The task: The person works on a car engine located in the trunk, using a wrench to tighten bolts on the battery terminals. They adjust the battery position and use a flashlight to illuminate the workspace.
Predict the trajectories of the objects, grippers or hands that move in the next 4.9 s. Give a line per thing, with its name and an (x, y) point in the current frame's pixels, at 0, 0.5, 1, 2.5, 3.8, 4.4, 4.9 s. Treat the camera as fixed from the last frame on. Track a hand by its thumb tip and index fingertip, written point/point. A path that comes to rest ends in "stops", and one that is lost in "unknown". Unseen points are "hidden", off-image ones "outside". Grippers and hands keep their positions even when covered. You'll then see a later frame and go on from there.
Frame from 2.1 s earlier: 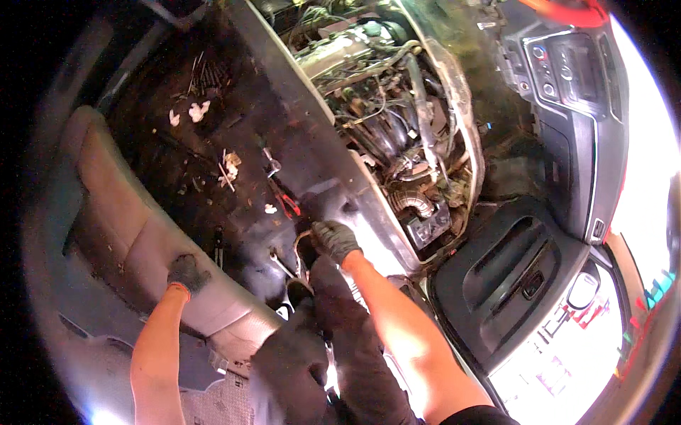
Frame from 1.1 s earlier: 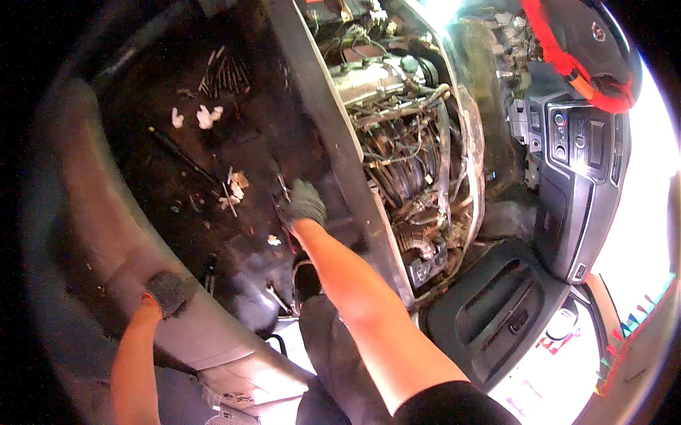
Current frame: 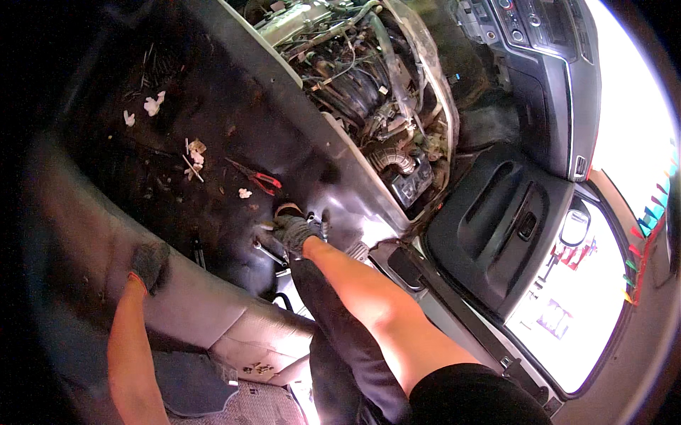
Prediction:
red-handled pliers: (256, 177) (256, 177) (258, 179) hidden hidden hidden (261, 260)
green-handled ratchet wrench: (268, 226) (296, 232) (323, 238) stops
L-shaped socket wrench: (193, 168) (193, 168) (193, 168) (238, 138) hidden hidden (248, 226)
left hand: (157, 256)/(158, 252) (164, 240)/(164, 227) (166, 249)/(172, 230) (175, 255)/(176, 247) (173, 247)/(174, 239) (173, 245)/(175, 254) (162, 243)/(158, 261)
right hand: (271, 233)/(272, 225) (321, 191)/(320, 183) (262, 182)/(277, 168) (205, 154)/(210, 136) (204, 111)/(213, 102) (210, 108)/(220, 96) (268, 219)/(246, 206)

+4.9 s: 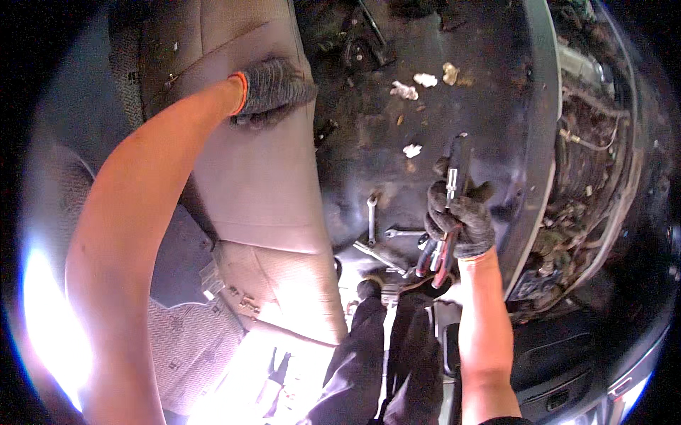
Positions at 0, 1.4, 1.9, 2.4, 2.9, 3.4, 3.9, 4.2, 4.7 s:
red-handled pliers: (438, 246) (493, 277) (492, 277) (498, 272) (498, 275) (490, 288) (479, 304) (411, 354) (365, 383)
green-handled ratchet wrench: (427, 259) (427, 259) (427, 259) (427, 259) (427, 259) (436, 251) (342, 314) (350, 283) (356, 272)
silver combination wrench: (372, 220) (379, 233) (385, 232) (391, 230) (375, 249) (434, 294) (386, 320) (353, 336) (355, 337)
silver combination wrench: (405, 233) (405, 233) (405, 233) (425, 232) (429, 256) (433, 281) hidden hidden hidden
silver socket wrench bar: (379, 257) (379, 257) (379, 257) (379, 257) (368, 245) (346, 292) (314, 358) (288, 316) (286, 297)
L-shaped socket wrench: (451, 191) (495, 299) (495, 302) (495, 302) (495, 307) hidden hidden hidden hidden
left hand: (295, 106)/(270, 118) (372, 189)/(356, 174) (378, 210)/(364, 200) (405, 232)/(410, 221) (390, 260)/(393, 250) (409, 284)/(412, 267) (350, 323)/(351, 314) (335, 308)/(333, 299) (347, 297)/(351, 281)
right hand: (456, 204)/(436, 167) (524, 260)/(521, 248) (523, 261)/(522, 252) (527, 258)/(525, 249) (531, 261)/(526, 257) (533, 269)/(526, 265) (518, 295)/(510, 286) (433, 344)/(440, 331) (390, 380)/(393, 373)

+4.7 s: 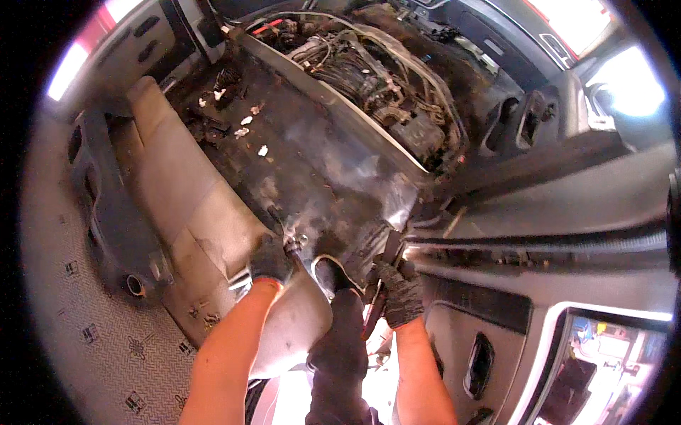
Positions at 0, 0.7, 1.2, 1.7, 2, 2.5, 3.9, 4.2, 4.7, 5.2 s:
red-handled pliers: (376, 308) (360, 414) hidden hidden hidden outside hidden outside outside outside
silver combination wrench: (298, 242) (299, 223) (313, 319) (330, 395) outside hidden hidden outside outside outside
silver socket wrench bar: (242, 280) (244, 274) (269, 377) outside outside hidden hidden outside outside hidden
silver rear truck door: (500, 356) (500, 356) (500, 356) (500, 356) (500, 356) (486, 380) (293, 340) stops
left hand: (294, 254)/(283, 232) (293, 234)/(282, 222) (327, 227)/(310, 207) (364, 378)/(354, 370) outside outside outside outside outside outside
right hand: (385, 268)/(383, 263) (365, 387)/(365, 391) outside outside outside outside outside outside outside outside

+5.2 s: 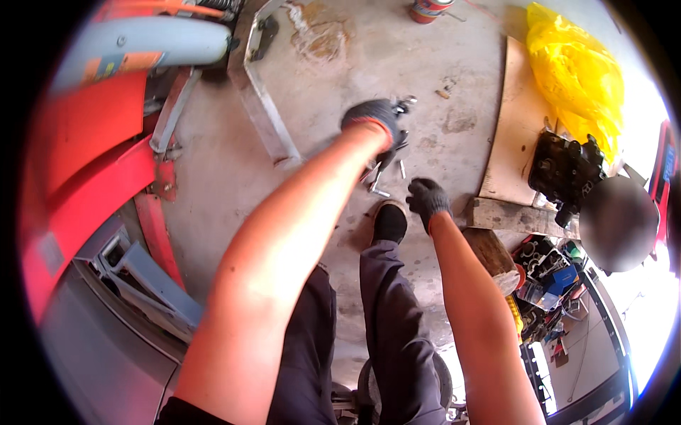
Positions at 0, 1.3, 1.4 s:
left hand: (392, 127)/(386, 123) (235, 401)/(236, 396) (258, 411)/(262, 405)
right hand: (410, 183)/(410, 181) (507, 339)/(507, 324) unknown

